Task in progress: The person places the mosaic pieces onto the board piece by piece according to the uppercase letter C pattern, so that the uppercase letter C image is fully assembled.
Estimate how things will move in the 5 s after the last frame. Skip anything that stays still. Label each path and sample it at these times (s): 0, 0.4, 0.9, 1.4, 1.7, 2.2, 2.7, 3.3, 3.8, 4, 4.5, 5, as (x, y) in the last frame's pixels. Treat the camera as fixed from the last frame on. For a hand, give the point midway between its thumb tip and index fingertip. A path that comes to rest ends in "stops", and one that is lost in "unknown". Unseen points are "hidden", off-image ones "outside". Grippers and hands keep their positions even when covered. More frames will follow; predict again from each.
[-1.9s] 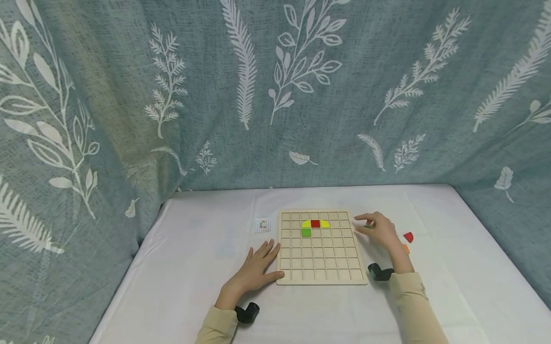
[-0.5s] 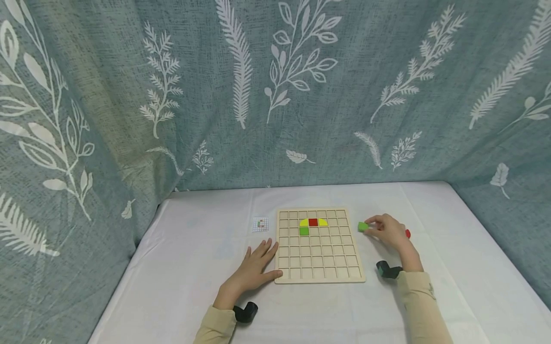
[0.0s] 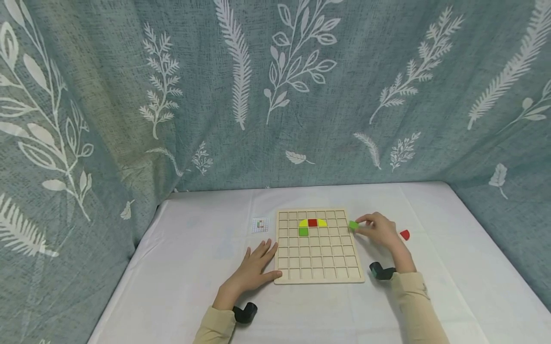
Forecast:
green square tile: (353, 226) (345, 227) (332, 231) (323, 233) (316, 236) (310, 239) (305, 239) stops
right hand: (343, 224) (334, 225) (322, 230) (313, 232) (306, 234) (299, 237) (295, 237) (294, 240) (294, 238) (295, 238) (300, 238) (314, 236)

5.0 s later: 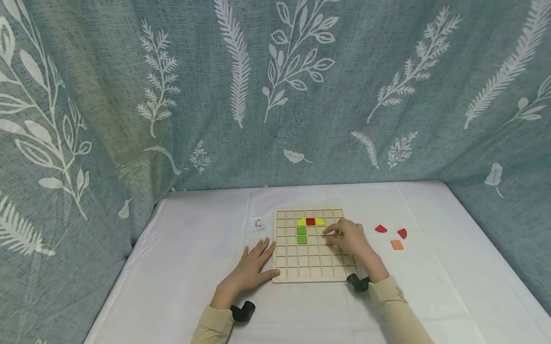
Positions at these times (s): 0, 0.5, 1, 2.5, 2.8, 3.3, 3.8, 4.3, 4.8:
red quarter-circle tile: (381, 228) (381, 228) hidden (381, 229) (378, 230) (369, 230) (360, 229) (347, 231) (331, 233)
right hand: (312, 235) (328, 233) (346, 231) (367, 227) (365, 227) (358, 227) (348, 228) (334, 230) (318, 233)

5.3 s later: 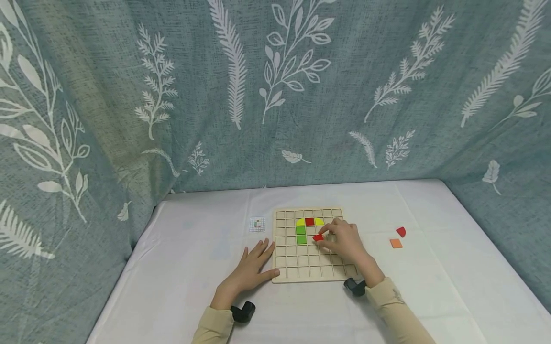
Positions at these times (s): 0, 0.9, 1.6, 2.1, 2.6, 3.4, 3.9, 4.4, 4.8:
red quarter-circle tile: (318, 238) (308, 245) (307, 247) (307, 248) (304, 249) stops
right hand: (306, 237) (296, 246) (295, 246) (300, 245) (296, 247) (294, 248) (297, 247) (306, 246) (318, 244)

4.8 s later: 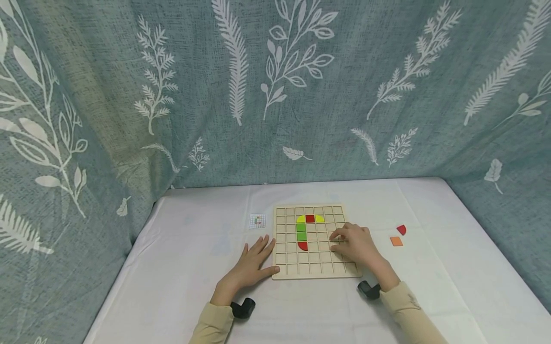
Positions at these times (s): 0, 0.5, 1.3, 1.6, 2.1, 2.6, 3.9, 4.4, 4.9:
orange square tile: (396, 241) (396, 241) (396, 241) (396, 241) (396, 241) (396, 241) (377, 238) (364, 237) (351, 238)
right hand: (318, 242) (334, 241) (361, 237) (371, 237) (381, 238) (386, 239) (367, 235) (354, 235) (341, 236)

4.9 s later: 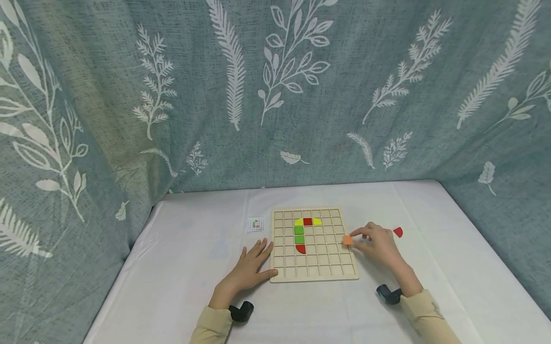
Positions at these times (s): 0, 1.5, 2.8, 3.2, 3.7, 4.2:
orange square tile: (348, 241) (318, 247) (310, 249) stops
right hand: (338, 238) (308, 244) (303, 247) (311, 247) (325, 242) (342, 235)

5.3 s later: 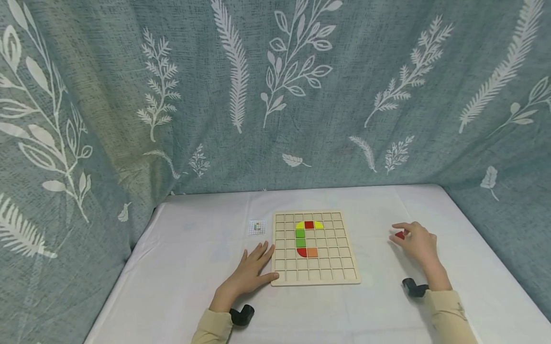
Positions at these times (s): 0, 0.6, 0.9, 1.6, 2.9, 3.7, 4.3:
red quarter-circle tile: (400, 235) (400, 235) (400, 235) (400, 237) (374, 237) (354, 240) (341, 242)
right hand: (378, 230) (386, 233) (386, 235) (385, 236) (360, 235) (340, 237) (326, 240)

